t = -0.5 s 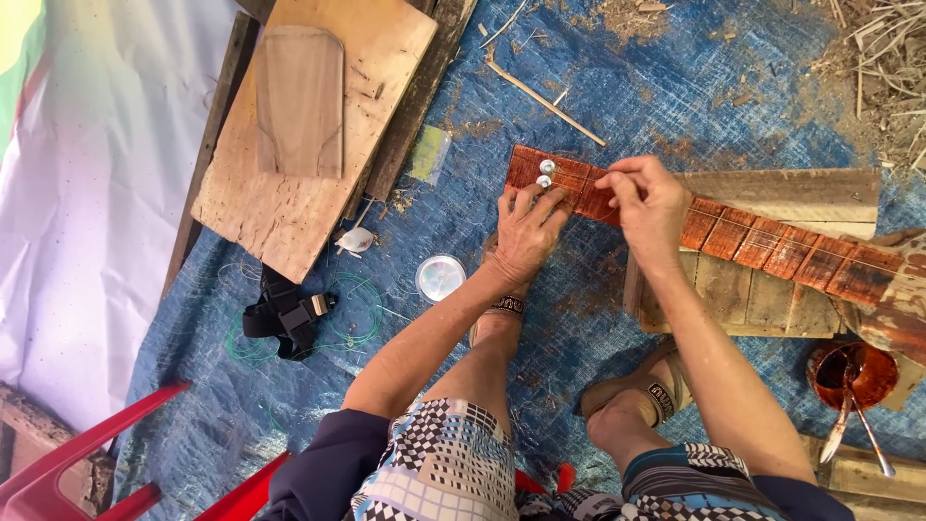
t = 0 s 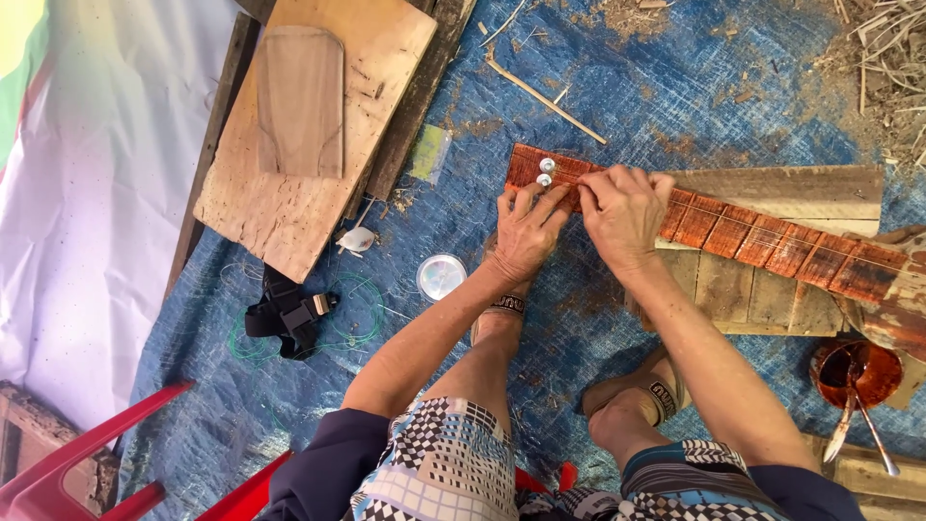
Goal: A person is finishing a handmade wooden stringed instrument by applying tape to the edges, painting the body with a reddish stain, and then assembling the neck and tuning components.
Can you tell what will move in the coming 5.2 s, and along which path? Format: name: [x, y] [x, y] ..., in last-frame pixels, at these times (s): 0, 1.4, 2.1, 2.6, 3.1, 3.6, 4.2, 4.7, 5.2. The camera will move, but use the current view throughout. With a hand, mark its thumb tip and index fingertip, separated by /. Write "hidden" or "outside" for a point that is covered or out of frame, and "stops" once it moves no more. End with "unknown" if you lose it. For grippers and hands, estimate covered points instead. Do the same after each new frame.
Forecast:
handmade wooden guitar with red-stained neck: [796, 253] [785, 252] [774, 249] [774, 247] [760, 240] [779, 243] [787, 251] [801, 270] [810, 269]
left hand: [565, 202]/[566, 204] [570, 198]/[568, 207] [561, 186]/[566, 185] [564, 204]/[567, 182] [555, 208]/[547, 191] [529, 175]/[516, 168] [531, 171]/[506, 158] [532, 201]/[534, 195] [529, 193]/[534, 193]
right hand: [583, 181]/[585, 183] [548, 157]/[549, 161] [489, 132]/[494, 138] [491, 119]/[491, 126] [449, 112]/[451, 118] [452, 107]/[457, 110] [606, 336]/[592, 316] outside outside

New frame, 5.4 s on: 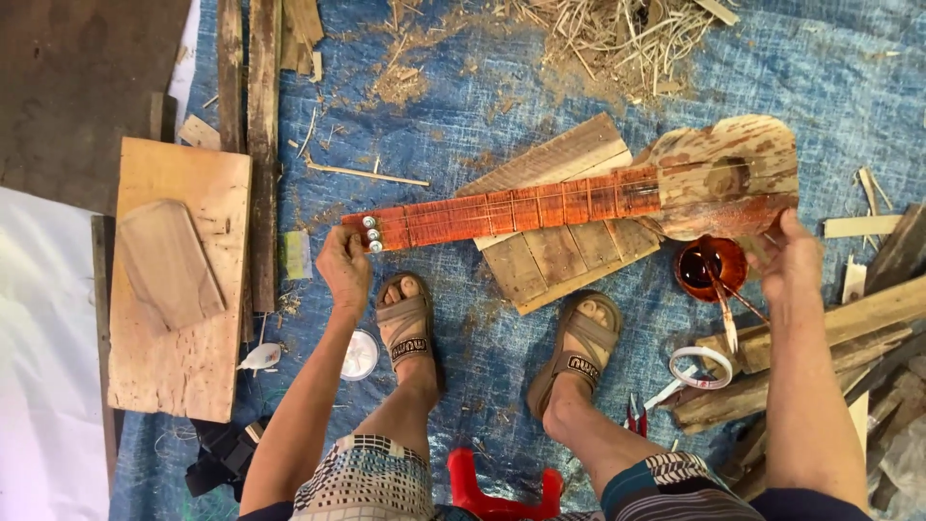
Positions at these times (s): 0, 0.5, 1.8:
right hand: [789, 209]/[779, 216] [804, 207]/[775, 211] [815, 159]/[788, 165]

